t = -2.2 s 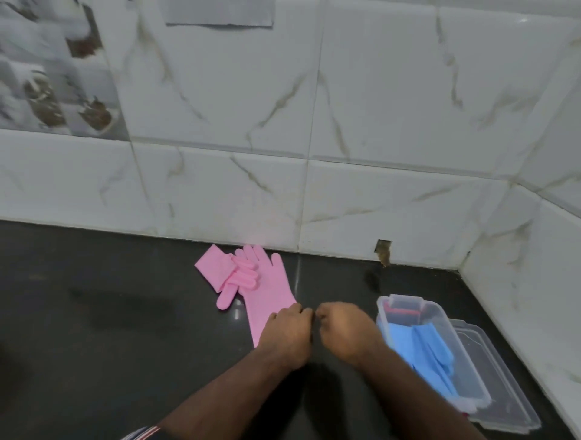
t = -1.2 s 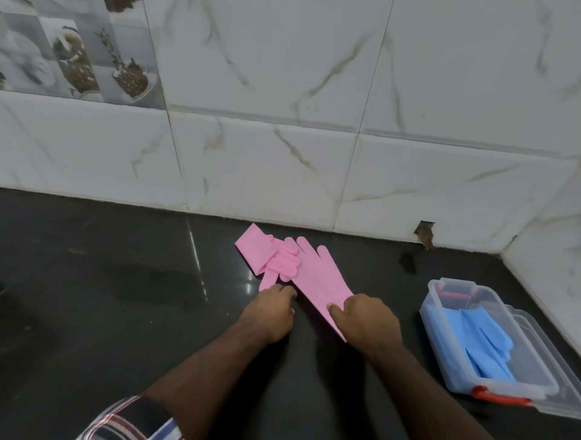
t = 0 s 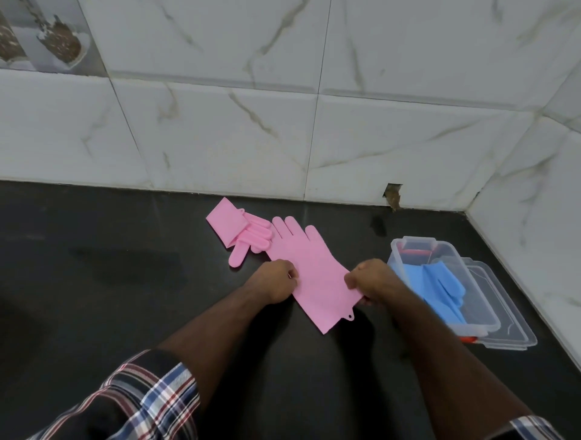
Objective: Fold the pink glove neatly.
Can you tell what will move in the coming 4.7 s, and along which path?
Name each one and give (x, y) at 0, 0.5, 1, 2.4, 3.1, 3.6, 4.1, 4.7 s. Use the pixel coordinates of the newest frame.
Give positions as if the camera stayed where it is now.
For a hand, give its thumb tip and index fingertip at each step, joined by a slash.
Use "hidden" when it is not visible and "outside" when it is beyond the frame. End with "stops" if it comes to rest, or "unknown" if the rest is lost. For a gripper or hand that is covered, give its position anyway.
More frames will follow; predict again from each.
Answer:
pink rubber glove: (314, 275) (310, 279) (324, 252) (298, 289) (307, 287) (314, 307) (309, 324) (293, 318)
left hand: (291, 279)/(294, 278) (308, 301)/(300, 312) (268, 248)/(271, 247) (245, 264)/(244, 259) (279, 304)/(286, 304) (279, 311)/(282, 316) (288, 313)/(280, 317) (249, 275)/(248, 263)
right hand: (348, 283)/(353, 286) (329, 271)/(339, 267) (327, 259)/(324, 242) (357, 287)/(378, 254) (365, 309)/(361, 296) (361, 332)/(363, 328) (329, 324)/(328, 309) (308, 307)/(308, 294)

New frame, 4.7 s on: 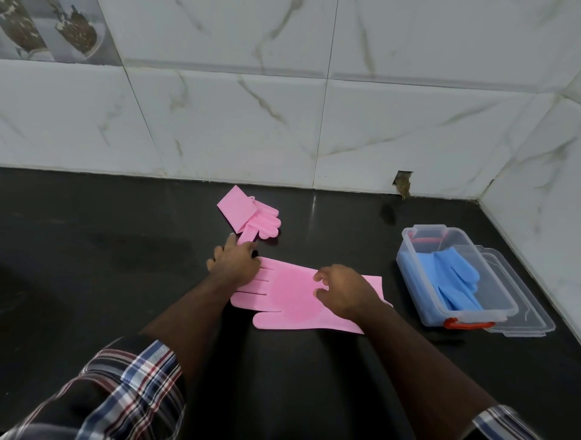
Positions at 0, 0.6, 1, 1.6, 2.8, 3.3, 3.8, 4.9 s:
pink rubber glove: (300, 297) (302, 294) (313, 301) stops
pink rubber glove: (250, 214) (280, 252) (288, 257) (312, 196) (328, 265) (321, 239) (319, 262) (306, 305)
left hand: (258, 259)/(257, 248) (270, 199)/(275, 208) (272, 252)/(291, 236) (305, 177)/(309, 175) (302, 243)/(316, 231) (270, 217)/(269, 217) (258, 255)/(263, 253) (230, 274)/(228, 276)
right hand: (315, 290)/(315, 278) (324, 271)/(323, 266) (335, 267)/(330, 269) (326, 244)/(331, 233) (342, 225)/(330, 223) (368, 215)/(360, 208) (382, 273)/(361, 264) (367, 292)/(372, 287)

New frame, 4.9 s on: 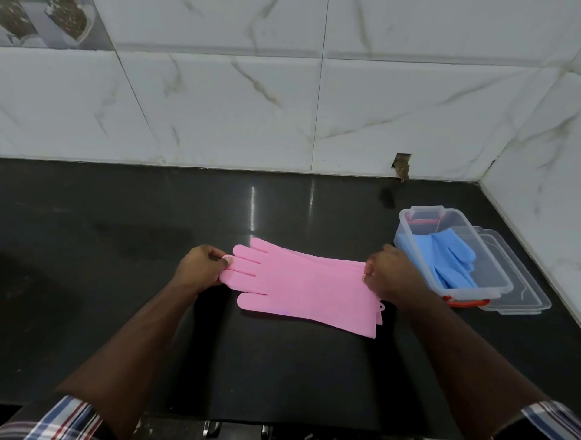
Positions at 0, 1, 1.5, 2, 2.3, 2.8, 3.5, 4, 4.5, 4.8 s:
pink rubber glove: (304, 287) (304, 281) (306, 280) (314, 280) (316, 282) (317, 281) (326, 279) (321, 274) (318, 275) (315, 275)
left hand: (228, 257)/(227, 260) (235, 257)/(233, 258) (293, 270)/(288, 250) (305, 275)/(296, 247) (316, 286)/(311, 251) (317, 288)/(311, 252) (323, 296)/(317, 255) (323, 303)/(317, 256) (321, 306)/(316, 251) (308, 309)/(308, 250)
right hand: (363, 273)/(369, 268) (350, 267)/(351, 251) (337, 270)/(337, 253) (357, 270)/(354, 255) (365, 265)/(368, 252) (363, 277)/(369, 262) (369, 282)/(376, 244) (352, 269)/(359, 221) (339, 267)/(347, 216) (340, 263)/(348, 213)

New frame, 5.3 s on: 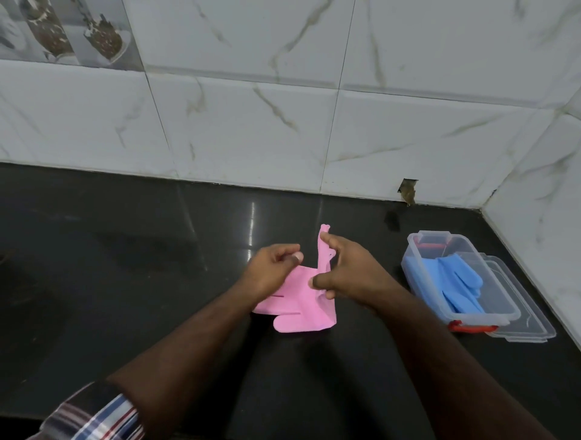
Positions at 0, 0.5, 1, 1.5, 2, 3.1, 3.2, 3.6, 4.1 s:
pink rubber glove: (325, 304) (309, 319) (291, 289) (286, 292) (284, 290) (291, 293) (292, 293) (293, 292) (287, 290)
pink rubber glove: (296, 301) (275, 309) hidden hidden hidden hidden hidden hidden hidden
left hand: (300, 256)/(301, 248) (280, 285)/(288, 277) (259, 282)/(271, 276) (259, 283)/(263, 272) (255, 285)/(263, 271) (290, 293)/(282, 266) (289, 292)/(283, 264) (293, 290)/(286, 257) (386, 281)/(381, 253)
right hand: (315, 284)/(322, 229) (282, 292)/(280, 258) (318, 270)/(319, 251) (311, 290)/(316, 270) (304, 293)/(308, 270) (301, 293)/(305, 268) (300, 293)/(304, 268) (300, 292)/(304, 269) (395, 276)/(405, 243)

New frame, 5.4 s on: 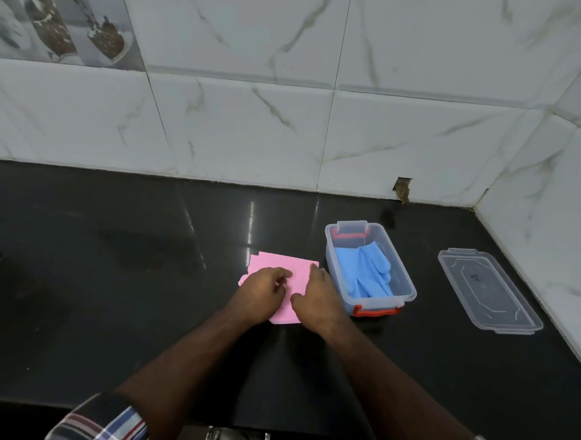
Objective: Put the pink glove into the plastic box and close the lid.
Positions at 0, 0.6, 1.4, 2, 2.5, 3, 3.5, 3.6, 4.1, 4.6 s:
pink rubber glove: (283, 283) (266, 268) (291, 260) (336, 256) (370, 256) (360, 263) (360, 272) (366, 272) stops
left hand: (280, 284)/(290, 275) (278, 284)/(285, 284) (273, 230)/(279, 231) (319, 243)/(325, 232) (355, 240)/(351, 235) (352, 245)/(344, 228) (351, 256)/(344, 241) (352, 255)/(351, 241) (347, 276)/(349, 259) (353, 267)/(354, 254)
right hand: (295, 292)/(313, 262) (287, 269)/(309, 239) (312, 245)/(309, 237) (347, 243)/(363, 211) (381, 245)/(391, 222) (370, 254)/(377, 228) (362, 257)/(367, 246) (374, 252)/(371, 237) (385, 277)/(370, 256) (385, 271)/(368, 261)

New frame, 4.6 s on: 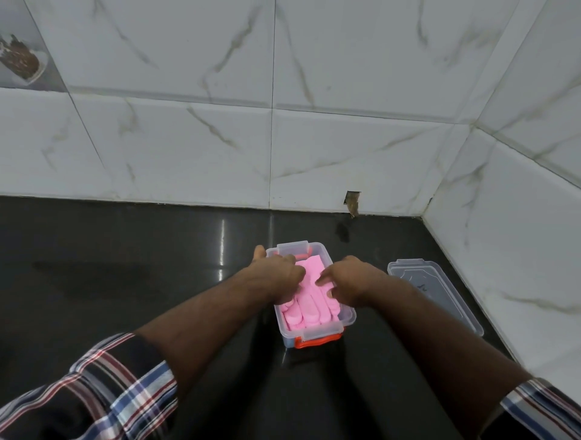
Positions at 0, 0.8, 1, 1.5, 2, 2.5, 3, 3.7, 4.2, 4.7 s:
pink rubber glove: (310, 296) (311, 295) (306, 295) (288, 283) (274, 285) (277, 295) (276, 295) (274, 288) stops
clear plastic box with red handles: (310, 296) (310, 296) (307, 297) (291, 295) (271, 295) stops
clear plastic lid: (438, 295) (438, 295) (438, 295) (438, 295) (438, 295) (438, 295) (438, 295) (438, 295) (380, 299) (383, 276)
left hand: (296, 289)/(298, 275) (309, 318)/(300, 286) (287, 285)/(302, 275) (265, 299)/(279, 296) (261, 306)/(263, 281) (259, 296)/(263, 273) (262, 301)/(268, 276) (378, 304)/(378, 275) (370, 295)/(359, 280) (390, 278)/(372, 271)
right hand: (328, 291)/(313, 281) (316, 318)/(312, 288) (319, 301)/(308, 280) (296, 295)/(291, 281) (278, 297)/(277, 266) (282, 296)/(278, 278) (287, 298)/(281, 281) (380, 291)/(380, 298) (390, 295)/(388, 279) (411, 264)/(415, 254)

